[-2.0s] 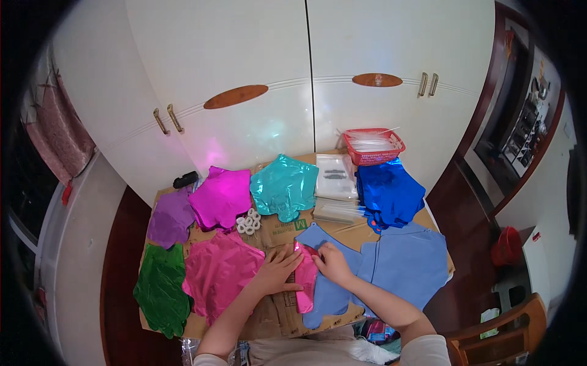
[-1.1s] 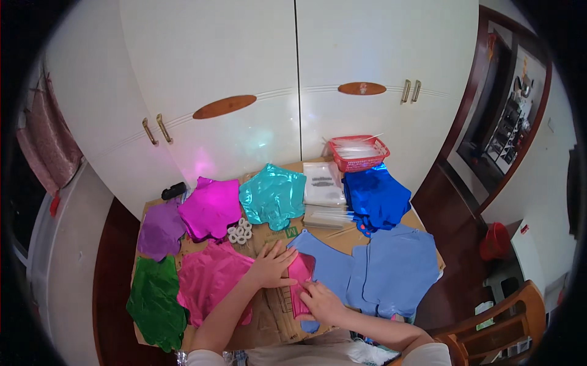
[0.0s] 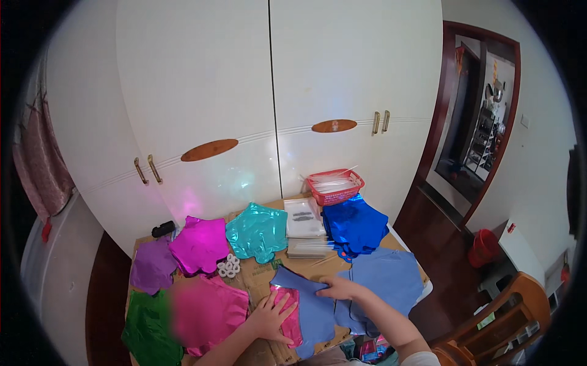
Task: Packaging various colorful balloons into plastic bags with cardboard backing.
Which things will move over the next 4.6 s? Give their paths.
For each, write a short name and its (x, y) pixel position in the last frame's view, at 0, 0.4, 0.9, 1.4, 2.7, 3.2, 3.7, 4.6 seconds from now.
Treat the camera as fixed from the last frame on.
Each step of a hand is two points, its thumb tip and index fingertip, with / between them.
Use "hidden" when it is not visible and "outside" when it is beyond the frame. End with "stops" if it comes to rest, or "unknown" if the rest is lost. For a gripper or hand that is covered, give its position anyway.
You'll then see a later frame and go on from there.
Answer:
pink and blue foil balloon bundle: (303, 309) (301, 311) (296, 308) (297, 308) (288, 296) (287, 298) (289, 298) (297, 304)
right hand: (315, 296)/(313, 286) (318, 291)/(317, 286) (302, 298)/(300, 295) (308, 299)/(319, 276) (300, 319)/(297, 302) (298, 320)/(296, 305) (300, 321)/(299, 306) (311, 328)/(307, 314)

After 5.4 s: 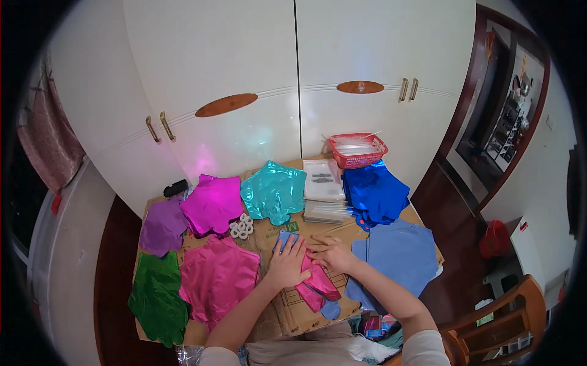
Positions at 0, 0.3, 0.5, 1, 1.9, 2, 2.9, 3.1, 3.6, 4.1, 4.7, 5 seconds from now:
pink and blue foil balloon bundle: (314, 277) (312, 279) (310, 278) (305, 273) (303, 268) (304, 268) (303, 270) (304, 264) stops
left hand: (309, 271)/(305, 242) (309, 271)/(303, 243) (311, 270)/(304, 243) (299, 248)/(290, 228) (295, 275)/(287, 276) (299, 277)/(288, 276) (303, 280)/(293, 252) (305, 266)/(296, 241) (306, 255)/(301, 234) (286, 255)/(264, 233) (292, 275)/(282, 270) (295, 277)/(283, 273)
right hand: (317, 265)/(310, 255) (327, 289)/(318, 271) (331, 303)/(319, 285) (310, 292)/(312, 283) (311, 294)/(305, 281) (311, 294)/(305, 281) (308, 291)/(301, 280) stops

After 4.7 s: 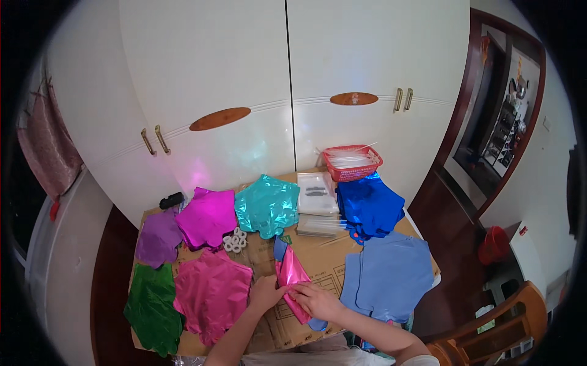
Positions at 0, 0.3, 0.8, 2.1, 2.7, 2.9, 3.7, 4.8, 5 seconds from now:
pink and blue foil balloon bundle: (293, 277) (294, 277) (296, 286) (312, 304) (312, 307) (312, 318) (299, 313) (300, 307) (301, 304)
left hand: (286, 288)/(276, 283) (289, 290)/(277, 286) (289, 290)/(283, 284) (288, 309)/(293, 295) (299, 327)/(296, 299) (300, 340)/(303, 311) (287, 315)/(287, 318) (287, 309)/(285, 311) (289, 303)/(287, 305)
right hand: (300, 303)/(292, 290) (300, 303)/(295, 291) (302, 300)/(305, 285) (318, 288)/(306, 277) (330, 308)/(306, 288) (333, 330)/(311, 305) (309, 312)/(311, 308) (313, 295)/(311, 290) (311, 292)/(310, 292)

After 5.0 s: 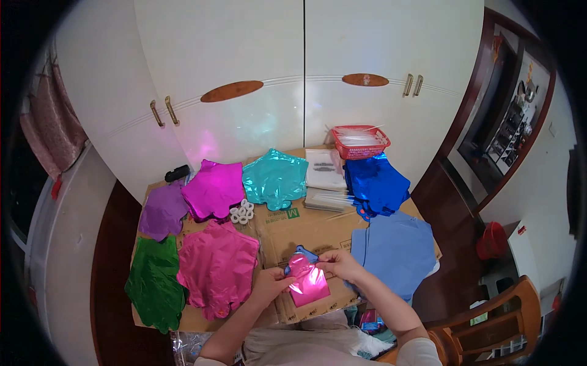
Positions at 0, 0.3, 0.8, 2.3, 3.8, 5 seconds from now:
cardboard backing card with blue label: hidden hidden hidden (325, 199) (333, 197) (303, 274)
left hand: (294, 277)/(292, 279) (288, 271)/(286, 266) (289, 286)/(291, 278) (313, 210)/(313, 207) (317, 197)/(316, 197) (271, 303)/(277, 298)
right hand: (317, 266)/(316, 267) (315, 262)/(313, 260) (318, 262)/(312, 255) (309, 293)/(303, 276) (308, 293)/(303, 275) (300, 278)/(297, 269)

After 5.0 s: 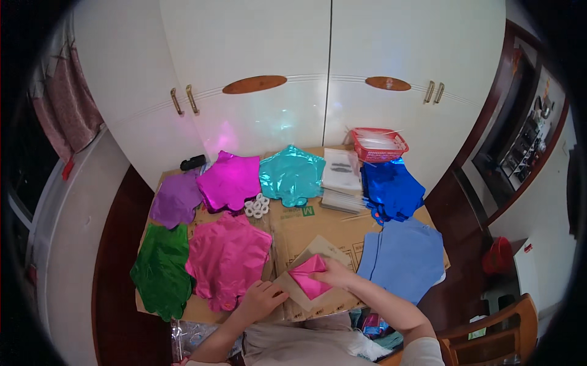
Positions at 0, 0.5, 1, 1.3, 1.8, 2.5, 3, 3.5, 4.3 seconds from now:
clear plastic bag: hidden hidden hidden hidden (342, 167) (341, 168) (341, 169) (341, 170) (340, 234)
left hand: (278, 299)/(285, 295) (290, 295)/(291, 289) (300, 306)/(299, 291) (296, 307)/(306, 294) (295, 300)/(307, 294) (299, 296)/(306, 288) (302, 296)/(308, 289) (304, 298)/(310, 292) (296, 305)/(300, 299)
right hand: (310, 276)/(307, 268) (306, 280)/(308, 267) (308, 273)/(307, 246) (312, 279)/(303, 261) (353, 192)/(351, 186) (358, 180)/(358, 178) (346, 180)/(344, 175) (352, 174)/(353, 174) (332, 250)/(332, 246)

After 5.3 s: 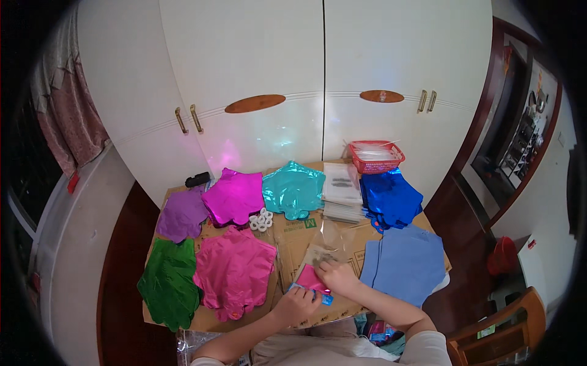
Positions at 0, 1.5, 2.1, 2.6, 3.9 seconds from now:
pink and blue foil balloon bundle: (312, 279) (318, 262) (316, 262) (313, 262) (306, 262)
cardboard backing card with blue label: (316, 274) (319, 257) (317, 255) (313, 253) (305, 254)
clear plastic bag: (330, 251) (322, 247) (316, 248) (311, 246) (303, 248)
left hand: (311, 304)/(316, 296) (313, 289)/(320, 277) (299, 276)/(299, 272) (295, 276)/(297, 276) (304, 279)/(299, 269)
right hand: (324, 275)/(320, 269) (325, 283)/(321, 278) (331, 281)/(328, 278) (329, 280)/(325, 280) (328, 279)/(324, 270)

